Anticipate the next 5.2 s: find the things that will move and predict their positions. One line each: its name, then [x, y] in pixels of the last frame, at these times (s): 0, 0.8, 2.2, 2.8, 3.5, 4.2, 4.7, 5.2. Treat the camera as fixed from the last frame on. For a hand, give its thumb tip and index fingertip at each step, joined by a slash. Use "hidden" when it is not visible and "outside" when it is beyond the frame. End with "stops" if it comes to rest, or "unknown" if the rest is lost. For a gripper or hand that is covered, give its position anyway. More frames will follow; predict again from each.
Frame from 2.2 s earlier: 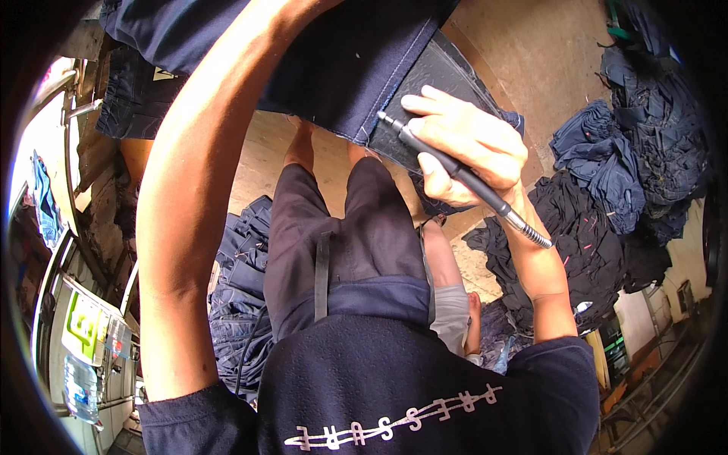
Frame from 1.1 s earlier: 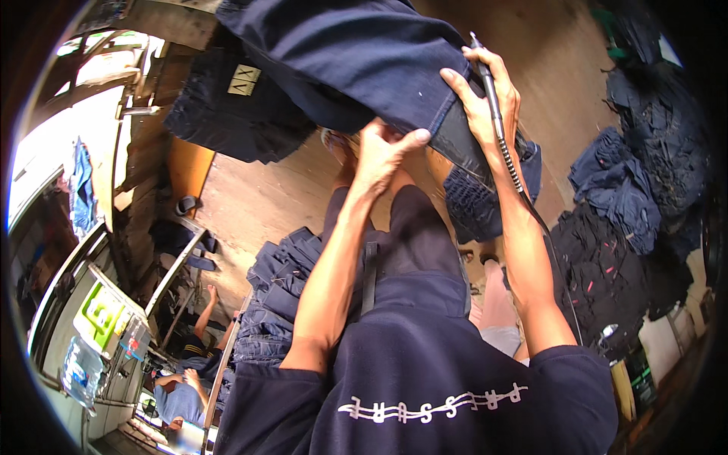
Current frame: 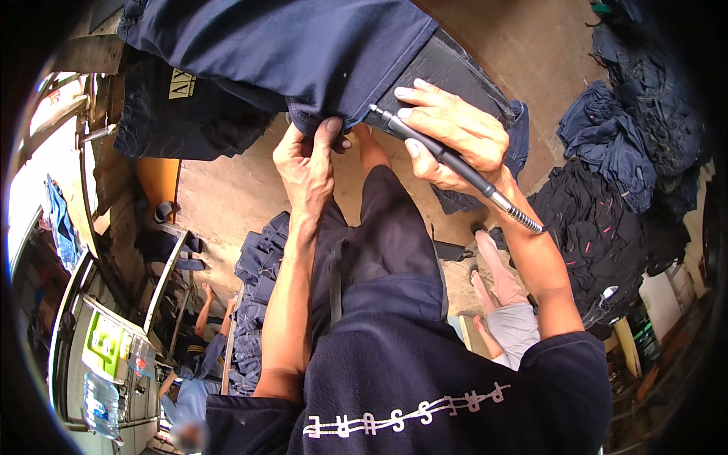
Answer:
black rotary grinder handpiece: [455, 165] [465, 147] [465, 153] [476, 141] [477, 138] [460, 156] [502, 129] [475, 73]
navy denim shorts: [301, 51] [301, 58] [307, 55] [304, 51] [305, 55] [309, 57] [279, 32] [249, 10]
left hand: [334, 120]/[334, 116] [334, 118]/[335, 114] [340, 105]/[343, 99] [336, 108]/[342, 104] [333, 112]/[338, 108] [339, 104]/[346, 101] [343, 113]/[335, 109] [182, 25]/[145, 32]
right hand: [413, 132]/[408, 115] [432, 113]/[428, 88] [430, 125]/[421, 98] [439, 108]/[440, 85] [443, 105]/[445, 80] [424, 131]/[416, 112] [474, 79]/[472, 58] [420, 25]/[456, 4]

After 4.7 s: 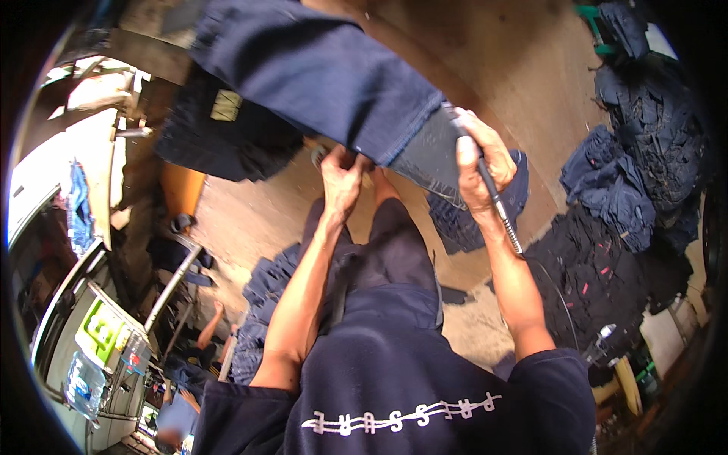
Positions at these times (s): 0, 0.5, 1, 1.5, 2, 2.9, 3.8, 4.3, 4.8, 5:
black rotary grinder handpiece: [483, 173] [467, 130] [491, 142] [598, 182] [420, 124] [339, 19] [411, 103] [417, 108] [359, 40] [380, 91]
navy denim shorts: [318, 80] [299, 62] [300, 75] [512, 152] [338, 86] [369, 103] [347, 76] [351, 99] [322, 86] [306, 65]
small black rectangular pad: hidden [179, 17] [179, 17] [179, 17] [189, 11] [221, 41] [273, 69] [283, 63] [262, 40] [261, 42]
left hand: [365, 155]/[358, 151] [241, 58]/[204, 53] [209, 79]/[194, 62] [466, 99]/[449, 95] [221, 5]/outside [228, 30]/[215, 23] [256, 43]/[247, 47] [305, 57]/[295, 36] [268, 42]/[266, 17] [259, 47]/[258, 24]
right hand: [464, 135]/[464, 118] [428, 91]/[455, 75] [450, 101]/[466, 89] [596, 151]/[607, 153] [371, 114]/[400, 82] [310, 10]/outside [356, 79]/[379, 60] [362, 82]/[385, 62] [300, 38]/[322, 6] [336, 73]/[346, 56]

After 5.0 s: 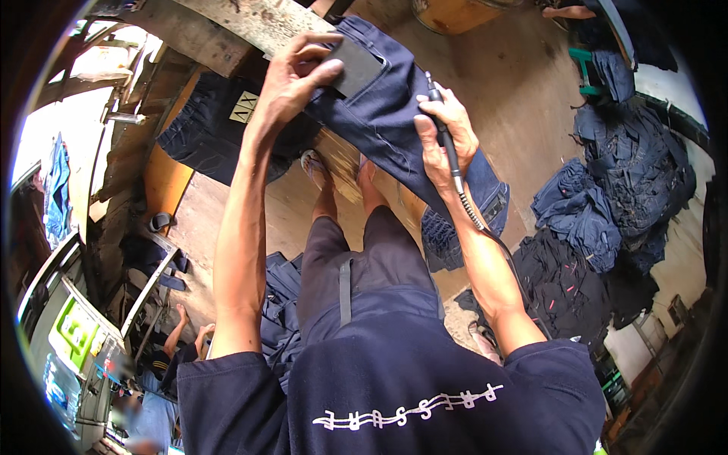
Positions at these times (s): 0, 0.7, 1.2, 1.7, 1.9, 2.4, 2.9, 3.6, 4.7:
black rotary grinder handpiece: [447, 142] [399, 153] [391, 150] [389, 150] [390, 148] [419, 124] [407, 124] [404, 123] [428, 104]
small black rectangular pad: [353, 66] [341, 73] [341, 76] [342, 78] [339, 78] [338, 74] [336, 68] [336, 69] [341, 62]
left hand: [338, 67]/[339, 42] [328, 74]/[328, 51] [330, 75]/[332, 48] [329, 74]/[330, 44] [331, 75]/[332, 44] [331, 73]/[332, 49] [363, 102]/[345, 50] [357, 103]/[345, 51] [368, 84]/[328, 41]
right hand: [413, 117]/[422, 104] [374, 130]/[372, 112] [373, 130]/[367, 110] [372, 130]/[366, 108] [372, 131]/[365, 109] [398, 102]/[397, 78] [386, 111]/[385, 88] [385, 113]/[382, 90] [404, 85]/[400, 63]

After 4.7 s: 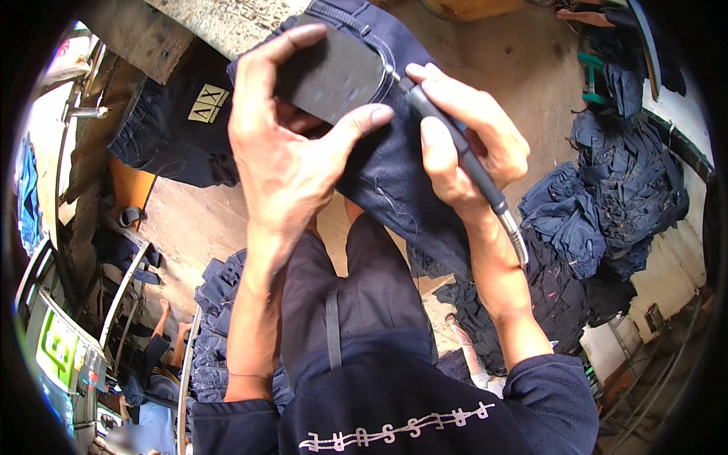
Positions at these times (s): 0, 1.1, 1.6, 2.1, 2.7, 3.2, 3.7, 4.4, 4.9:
black rotary grinder handpiece: [469, 159] [458, 163] [458, 163] [431, 206] [428, 192] [503, 183] [498, 256] [421, 238] [496, 260]
navy denim shorts: [398, 148] [398, 148] [398, 148] [398, 148] [398, 148] [398, 148] [398, 148] [333, 88] [365, 114]
small black rectangular pad: [333, 75] [329, 75] [330, 77] [336, 79] [338, 80] [327, 80] outside hidden hidden
left hand: [374, 107]/[313, 28] [384, 108]/[326, 21] [361, 123]/[314, 39] [313, 84]/[308, 26] [316, 102]/[311, 47] [279, 88]/[267, 40] unknown
right hand: [434, 118]/[434, 81] [424, 129]/[417, 92] [425, 133]/[418, 93] [405, 180]/[397, 142] [400, 157]/[399, 123] [502, 190]/[507, 138] [515, 214]/[510, 193] [393, 209]/[416, 189] [479, 231]/[489, 206]

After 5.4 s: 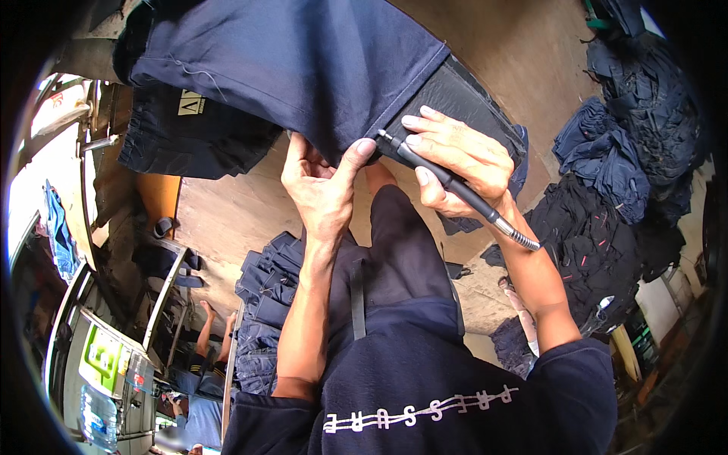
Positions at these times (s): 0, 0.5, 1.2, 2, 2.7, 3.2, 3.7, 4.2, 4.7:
black rotary grinder handpiece: [457, 188] [451, 189] [460, 182] [470, 174] [464, 180] [463, 181] [466, 180] [472, 173] [476, 170]
left hand: [369, 141]/[327, 108] [368, 143]/[322, 108] [370, 143]/[320, 108] [364, 148]/[325, 116] [358, 139]/[342, 126] [353, 140]/[341, 124] [357, 134]/[341, 123] [357, 136]/[343, 125] [356, 136]/[344, 128]
right hand: [423, 160]/[416, 140] [418, 164]/[410, 145] [428, 155]/[422, 134] [446, 142]/[440, 112] [432, 154]/[426, 131] [433, 157]/[424, 135] [435, 155]/[428, 133] [443, 148]/[437, 125] [452, 142]/[444, 113]

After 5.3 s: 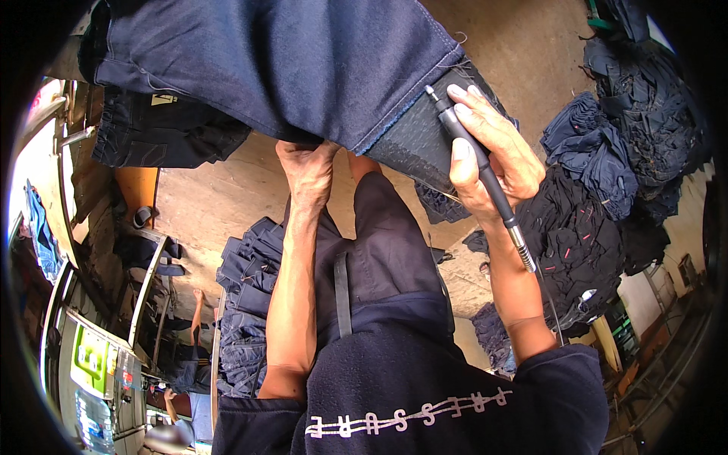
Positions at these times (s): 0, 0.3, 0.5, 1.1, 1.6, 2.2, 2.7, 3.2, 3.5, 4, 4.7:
black rotary grinder handpiece: [487, 174] [490, 170] [492, 167] [489, 172] [489, 174] [514, 238] [392, 198] [543, 160] [461, 139] [510, 20] [335, 74]
navy denim shorts: [296, 63] [297, 61] [295, 63] [295, 64] [290, 58] [264, 25] [264, 28] [356, 60] [336, 41] [278, 54] [281, 18]
left hand: [341, 129]/[328, 115] [340, 130]/[327, 116] [341, 131]/[328, 117] [328, 142]/[321, 115] [335, 137]/[322, 111] [257, 135]/[243, 99] [185, 109]/[181, 99] [470, 36]/[488, 10] [290, 49]/outside unknown
right hand: [463, 138]/[460, 103] [467, 130]/[466, 96] [468, 124]/[472, 93] [461, 133]/[463, 103] [462, 134]/[464, 103] [497, 192]/[482, 159] [383, 172]/[370, 160] [533, 105]/[544, 97] [408, 88]/[405, 45] outside [295, 44]/[274, 17]

